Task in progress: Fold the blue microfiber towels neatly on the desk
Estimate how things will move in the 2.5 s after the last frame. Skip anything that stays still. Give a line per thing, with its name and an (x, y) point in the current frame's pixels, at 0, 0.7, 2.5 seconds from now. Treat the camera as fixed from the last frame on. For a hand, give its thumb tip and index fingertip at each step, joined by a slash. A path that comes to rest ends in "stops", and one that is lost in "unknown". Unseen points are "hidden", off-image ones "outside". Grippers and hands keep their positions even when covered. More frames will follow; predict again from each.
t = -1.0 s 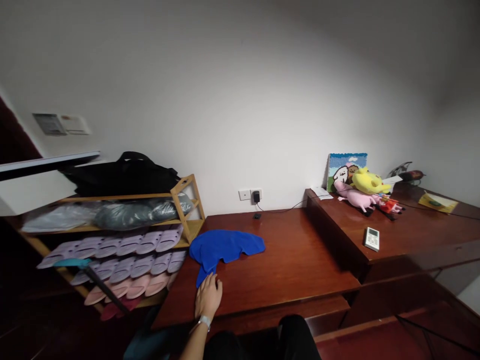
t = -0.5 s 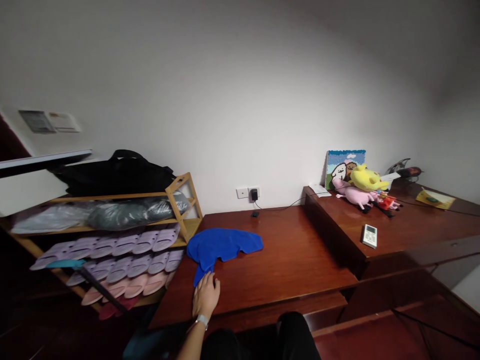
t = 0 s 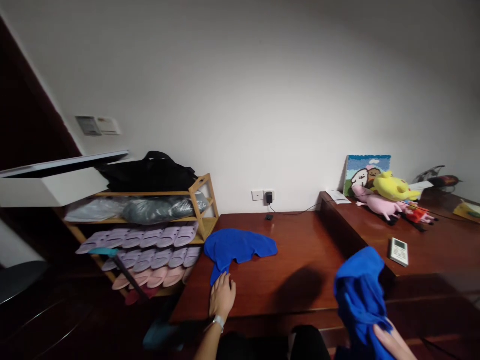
blue microfiber towel: (235, 247) (234, 247) (307, 333)
blue microfiber towel: (362, 300) (241, 221) (241, 221)
left hand: (230, 280)/(230, 273) (227, 286)/(229, 278) (295, 260)/(293, 261)
right hand: (356, 317)/(347, 301) (241, 260)/(240, 251) (318, 313)/(316, 286)

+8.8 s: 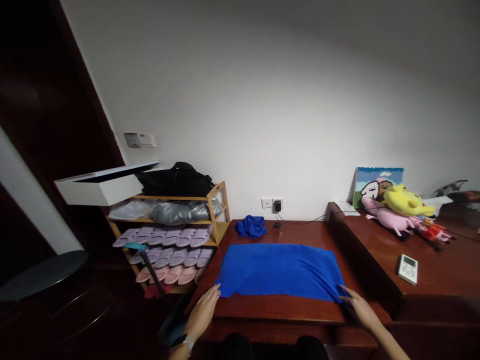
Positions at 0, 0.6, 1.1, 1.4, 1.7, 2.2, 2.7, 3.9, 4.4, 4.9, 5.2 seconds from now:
blue microfiber towel: (280, 271) (280, 283) (279, 281) (280, 281) (279, 279) (279, 279) (286, 277) (283, 282) (263, 276) (238, 285) (239, 286)
left hand: (215, 296)/(221, 288) (211, 304)/(214, 299) (237, 260)/(238, 253) (237, 258)/(236, 250) (237, 261)/(235, 253) (237, 263)/(235, 253) (252, 259)/(253, 254) unknown
right hand: (344, 300)/(338, 298) (350, 304)/(346, 302) (319, 262)/(319, 254) (322, 262)/(323, 253) (309, 257)/(312, 249) (304, 257)/(307, 250) (331, 258)/(333, 252) (337, 252)/(334, 254) (305, 235)/(303, 235) (224, 253)/(223, 253) (226, 254)/(225, 254)

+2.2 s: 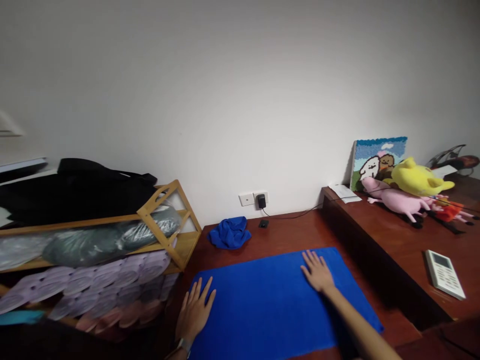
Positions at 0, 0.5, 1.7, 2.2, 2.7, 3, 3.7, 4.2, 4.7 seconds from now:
blue microfiber towel: (274, 303) (281, 301) (278, 305) (252, 319) (219, 336) (221, 333) outside outside outside
left hand: (213, 294)/(209, 278) (232, 289)/(234, 278) unknown
right hand: (302, 267)/(303, 254) (334, 259)/(333, 249) (340, 252)/(336, 252) (301, 242)/(299, 241) (190, 287)/(188, 288) (194, 287)/(193, 285) (281, 324)/(276, 314) outside outside

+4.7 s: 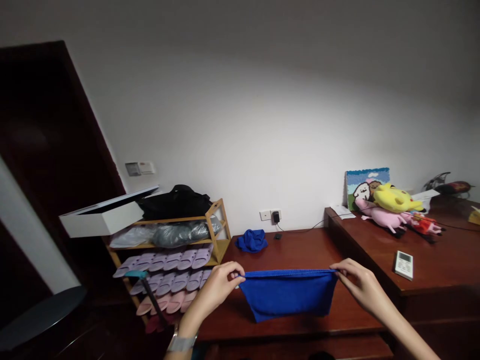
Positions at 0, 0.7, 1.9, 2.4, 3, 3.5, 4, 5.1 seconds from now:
blue microfiber towel: (289, 293) (293, 317) (287, 300) (283, 298) stops
left hand: (243, 278)/(243, 280) (236, 285)/(246, 290) (254, 311)/(254, 313) (250, 322)/(250, 324) (290, 276)/(292, 270) (283, 274)/(279, 265) (274, 269)/(271, 260) (292, 276)/(289, 266)
right hand: (337, 273)/(331, 270) (354, 288)/(340, 284) (278, 295)/(270, 282) (306, 309)/(308, 296) (301, 273)/(304, 264) stops

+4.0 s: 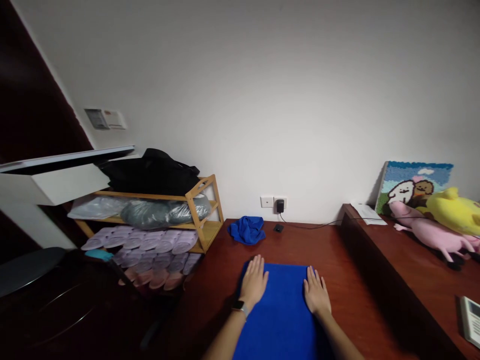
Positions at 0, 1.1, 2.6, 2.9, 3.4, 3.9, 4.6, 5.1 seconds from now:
left hand: (270, 272)/(266, 258) (292, 286)/(288, 270) (302, 326)/(298, 301) (248, 320)/(241, 297) (245, 320)/(238, 298) (303, 331)/(299, 307) (247, 326)/(239, 301) (259, 319)/(254, 294)
right hand: (304, 280)/(307, 268) (305, 281)/(308, 268) (309, 312)/(311, 294) (308, 310)/(311, 292) (301, 328)/(306, 307) (302, 329)/(305, 306) (302, 314)/(307, 296) (297, 302)/(303, 286)

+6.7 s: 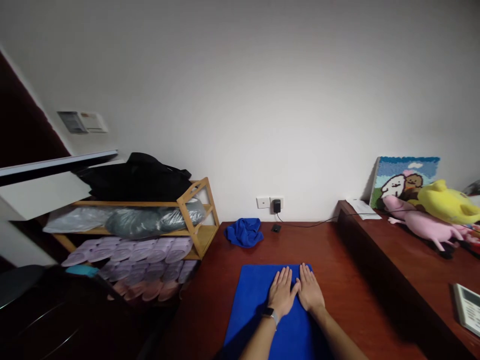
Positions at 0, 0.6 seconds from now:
left hand: (295, 282)/(291, 268) (274, 275)/(269, 261)

